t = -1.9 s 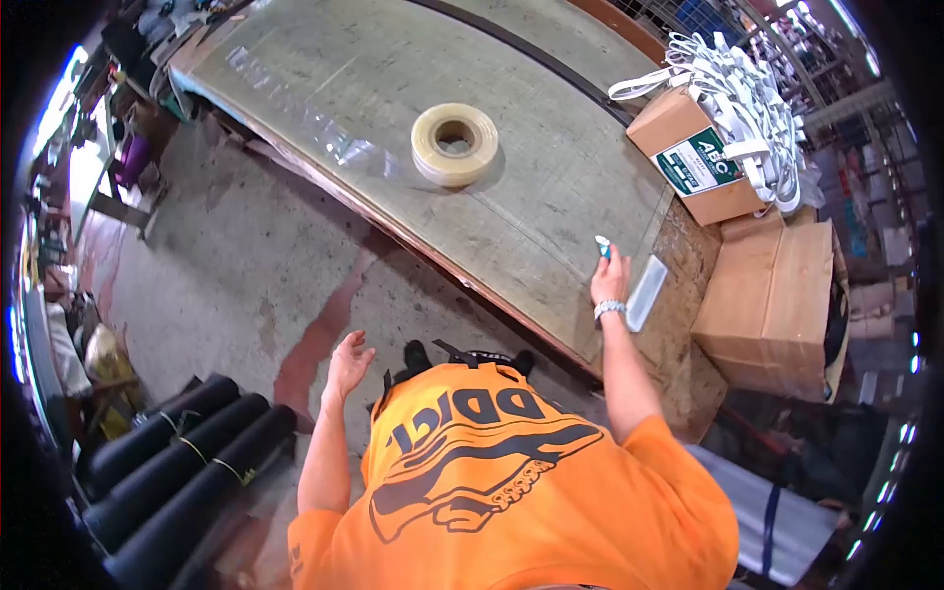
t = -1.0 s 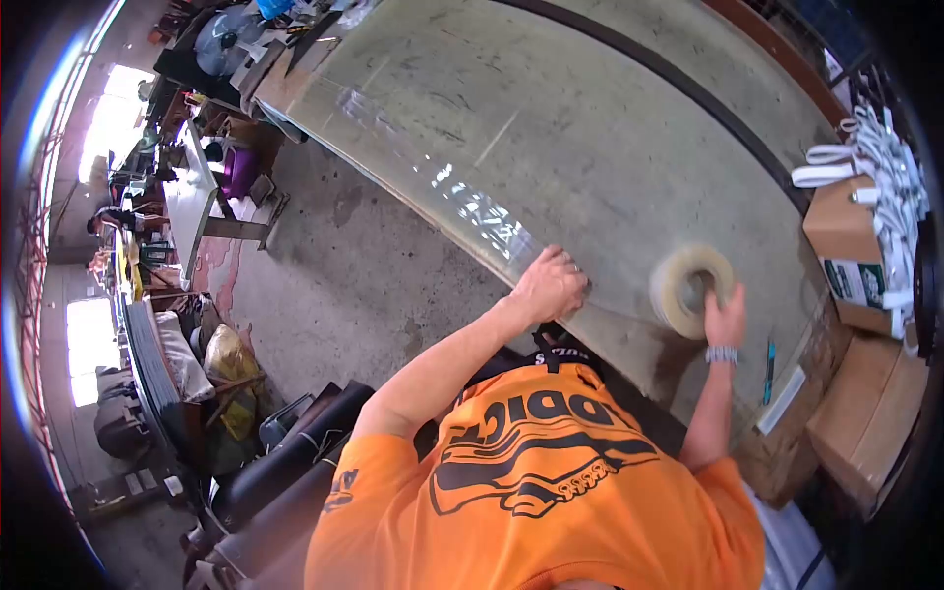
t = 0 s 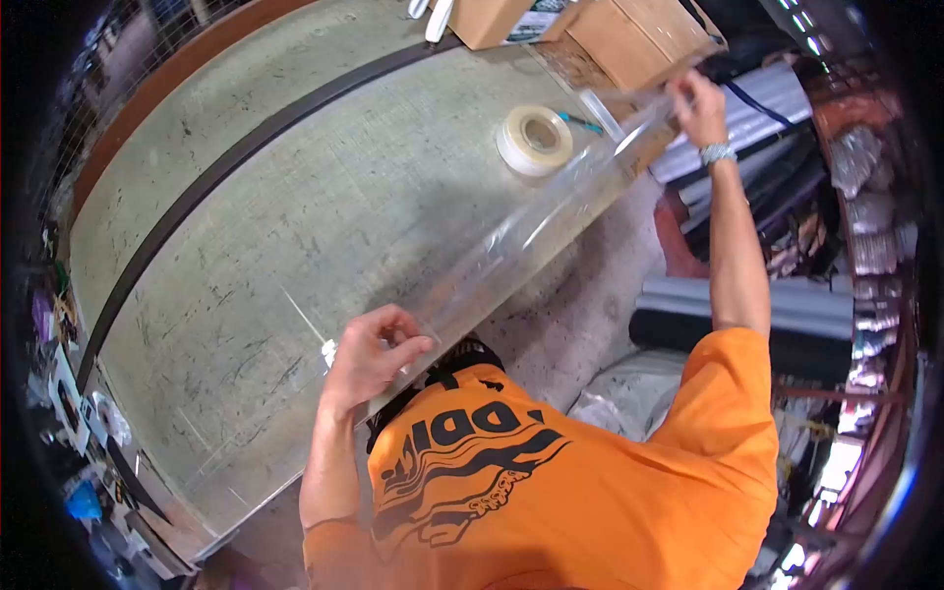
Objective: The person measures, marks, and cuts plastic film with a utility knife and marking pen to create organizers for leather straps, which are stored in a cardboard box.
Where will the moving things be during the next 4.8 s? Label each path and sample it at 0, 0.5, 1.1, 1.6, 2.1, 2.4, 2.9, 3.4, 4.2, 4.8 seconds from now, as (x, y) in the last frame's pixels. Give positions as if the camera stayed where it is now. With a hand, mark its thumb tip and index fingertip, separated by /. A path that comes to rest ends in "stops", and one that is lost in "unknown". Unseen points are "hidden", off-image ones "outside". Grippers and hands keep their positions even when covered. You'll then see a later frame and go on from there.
blue utility knife: (581, 122) (581, 122) (572, 124) (432, 135) (407, 167) stops
strip of clear plastic film: (413, 324) (321, 366) (274, 477) (306, 510) (231, 494) (220, 513) (207, 521) (230, 472) (220, 490) (208, 498)
left hand: (429, 343)/(416, 341) (208, 451)/(204, 457) (170, 535)/(176, 544) (212, 586)/outside (235, 494)/(235, 485) (219, 517)/(221, 509) (206, 526)/(207, 516) (214, 516)/(213, 515) (211, 518)/(210, 514) (193, 521)/(196, 523)
right hand: (674, 89)/(676, 84) (481, 290)/(449, 252) (578, 128)/(577, 116) (450, 140)/(455, 135) (232, 460)/(206, 434) (256, 472)/(256, 467) (245, 435)/(245, 416) (323, 283)/(323, 268) (234, 491)/(238, 485) (219, 490)/(224, 479)

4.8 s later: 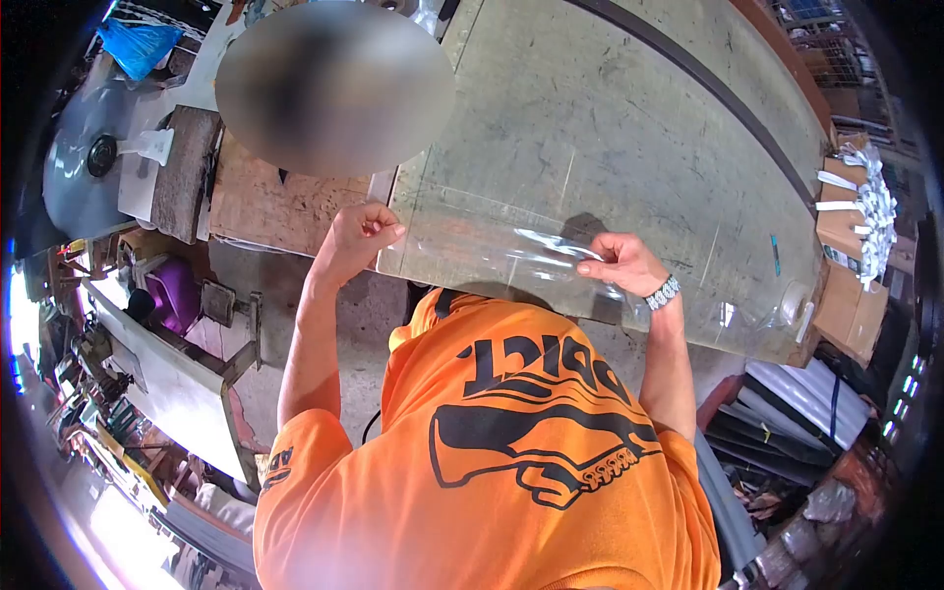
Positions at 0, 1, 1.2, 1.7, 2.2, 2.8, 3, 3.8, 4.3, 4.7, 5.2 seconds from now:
strip of clear plastic film: (509, 248) (575, 195) (569, 179) (560, 177) (545, 170) (603, 191) (617, 197) (621, 201) (620, 201) (643, 218) (664, 217)
left hand: (399, 230)/(392, 233) (421, 136)/(403, 135) (418, 131)/(399, 129) (423, 133)/(404, 131) (425, 132)/(407, 129) (411, 130)/(397, 131) (413, 128)/(398, 130) (410, 127)/(397, 129) (407, 111)/(385, 115) (702, 240)/(714, 233) (699, 238)/(712, 236)
right hand: (579, 271)/(598, 271) (678, 235)/(689, 239) (690, 222)/(699, 228) (674, 213)/(679, 217) (672, 211)/(678, 214) (714, 233)/(721, 237) (728, 245)/(735, 249) (718, 245)/(727, 251) (718, 244)/(727, 251) (719, 243)/(726, 244) (743, 243)/(743, 244)

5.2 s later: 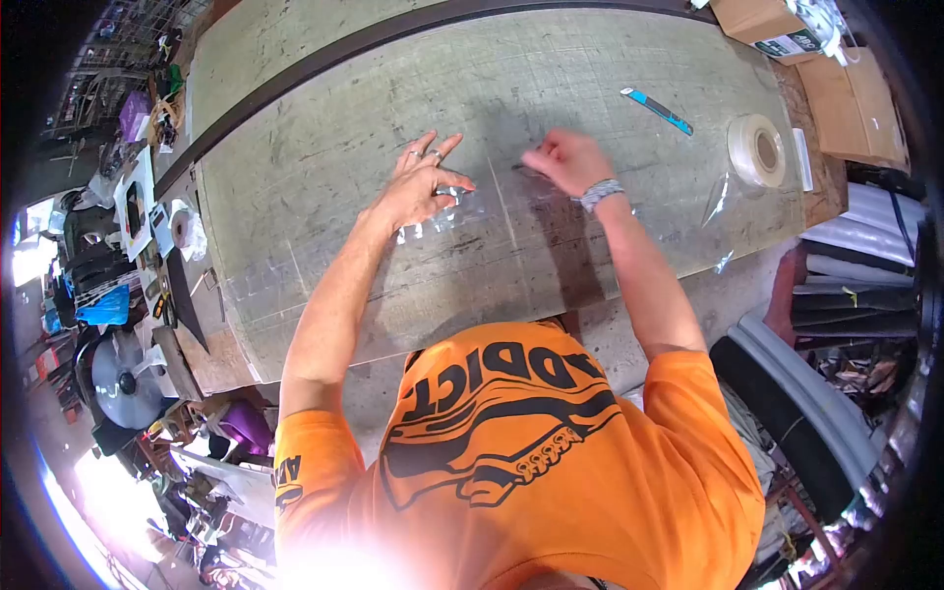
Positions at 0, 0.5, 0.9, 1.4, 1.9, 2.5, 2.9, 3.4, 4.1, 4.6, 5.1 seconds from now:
blue utility knife: (658, 111) (646, 119) (658, 154) (662, 138) (487, 235) (484, 224) (477, 220) (477, 214) (577, 205) (567, 139) (570, 135)
strip of clear plastic film: (354, 243) (363, 235) (359, 237) (347, 237) (339, 243) (332, 244) (328, 245) (331, 247) (333, 255) (330, 268) (347, 285)
left hand: (450, 207)/(470, 189) (451, 207)/(471, 188) (451, 208)/(473, 189) (450, 206)/(470, 186) (446, 202)/(466, 185) (446, 202)/(466, 185) (446, 201)/(467, 183) (446, 201)/(468, 182) (442, 208)/(463, 174) (447, 241)/(441, 225) (476, 257)/(470, 251)
right hand: (534, 155)/(549, 151) (660, 133)/(666, 125) (669, 152)/(657, 145) (641, 129)/(648, 137) (471, 225)/(474, 220) (467, 216)/(470, 210) (458, 210)/(464, 210) (455, 206)/(462, 207) (568, 188)/(579, 160) (584, 143)/(566, 111) (506, 277)/(510, 243)

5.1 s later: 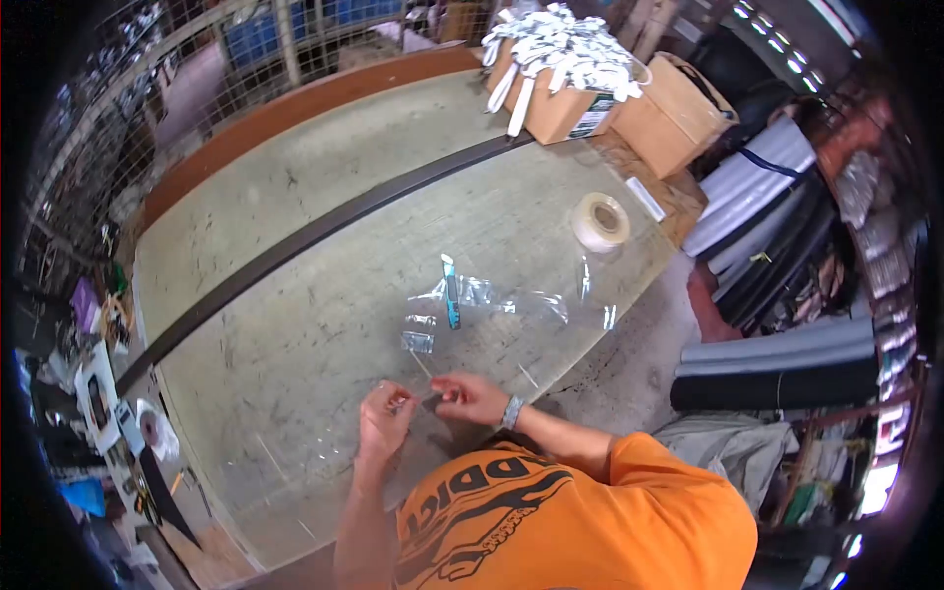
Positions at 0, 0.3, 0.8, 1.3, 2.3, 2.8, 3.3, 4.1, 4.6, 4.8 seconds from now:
strip of clear plastic film: (322, 450) (350, 448) (476, 449) (666, 366) (737, 281) (743, 259) (735, 240) (737, 196) (744, 141) (737, 126)
left hand: (413, 402)/(406, 399) (468, 410)/(466, 404) (534, 442)/(532, 438) (619, 413)/(614, 413) (683, 286)/(680, 287) (714, 259)/(712, 265) (717, 227)/(715, 231) (715, 201)/(711, 201) (744, 166)/(733, 166) (728, 150)/(718, 149)
right hand: (440, 409)/(434, 385) (458, 422)/(453, 410) (570, 403)/(558, 401) (729, 313)/(722, 309) (788, 279)/(786, 276) (783, 257)/(780, 255) (785, 243)/(781, 241) (779, 182)/(775, 179) (746, 125)/(743, 122) (735, 110)/(732, 108)

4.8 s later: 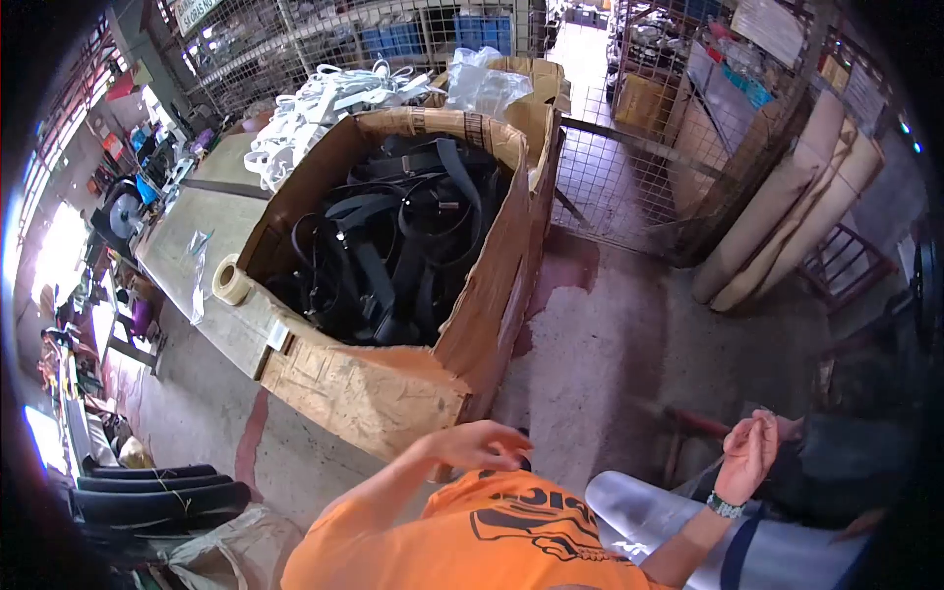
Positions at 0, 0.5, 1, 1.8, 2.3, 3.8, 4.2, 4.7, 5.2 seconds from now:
strip of clear plastic film: (705, 472) (745, 246) (689, 178) (609, 102) (572, 67) hidden (582, 70) (569, 58) (564, 62)
black strap with metal buckle: hidden hidden (536, 104) (536, 104) (536, 104) hidden outside stops
left hand: (517, 470)/(533, 449) (617, 345)/(613, 336) (657, 208)/(631, 186) (428, 84)/(420, 72) (509, 41)/(501, 36) unknown
right hand: (760, 427)/(758, 414) (749, 246)/(743, 244) (695, 171)/(692, 171) (618, 94)/(612, 95) (577, 62)/(573, 64) unknown

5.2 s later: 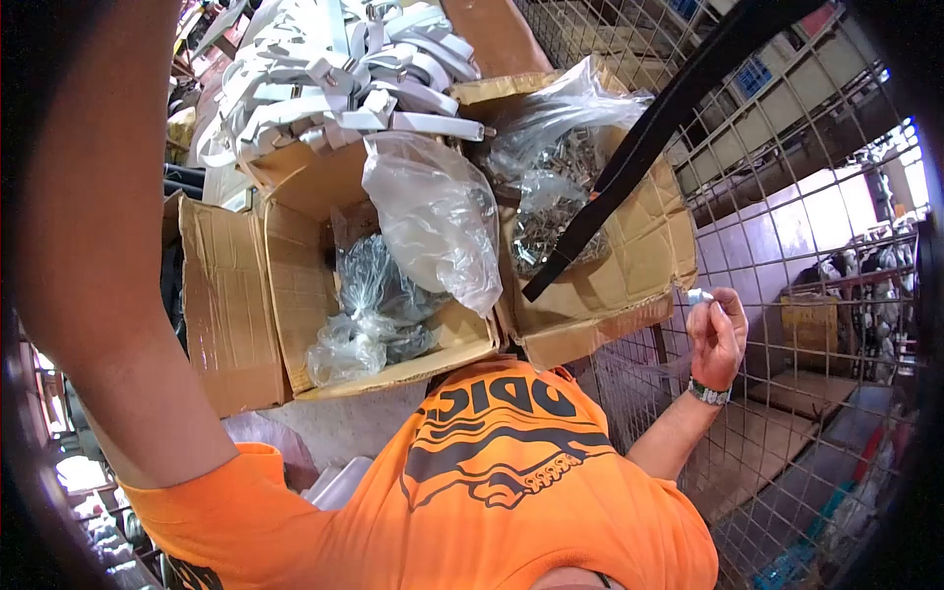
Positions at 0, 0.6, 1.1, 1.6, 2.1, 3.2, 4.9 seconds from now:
strip of clear plastic film: (690, 302) (662, 357) (669, 306) (554, 403) (369, 527) (302, 506) hidden
black strap with metal buckle: (649, 140) (490, 222) (220, 294) (87, 463) (147, 537) (184, 549) hidden
left hand: (356, 217)/(361, 224) (313, 432)/(320, 413) (165, 481)/(172, 463) (174, 575)/(173, 561) unknown
right hand: (718, 305)/(711, 293) (719, 301)/(710, 288) (680, 304)/(671, 301) (572, 409)/(568, 398) (349, 504)/(347, 496) (277, 496)/(283, 485) unknown

